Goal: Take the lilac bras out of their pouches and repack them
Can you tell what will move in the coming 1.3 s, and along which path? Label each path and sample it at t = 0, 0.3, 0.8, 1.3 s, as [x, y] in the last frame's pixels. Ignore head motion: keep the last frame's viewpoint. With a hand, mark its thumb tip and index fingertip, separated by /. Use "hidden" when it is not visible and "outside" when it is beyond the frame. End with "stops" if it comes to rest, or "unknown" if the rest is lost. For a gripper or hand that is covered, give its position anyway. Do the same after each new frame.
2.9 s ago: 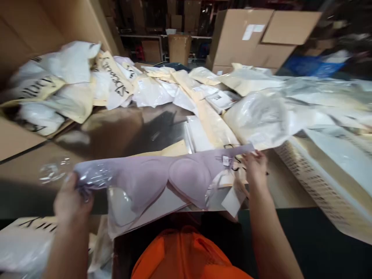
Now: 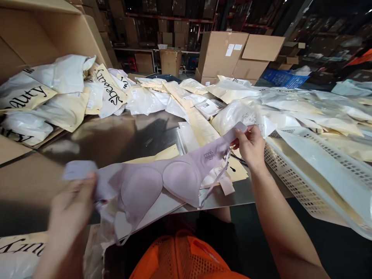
lilac bra with tags: [163, 180] [160, 191] [156, 185] [159, 186]
left hand: [115, 170]/[115, 185] [152, 168]/[153, 170] [124, 189]/[128, 186] [151, 166]/[153, 162]
right hand: [234, 129]/[240, 134] [180, 161]/[184, 148] [162, 197]/[149, 183] [163, 204]/[163, 197]

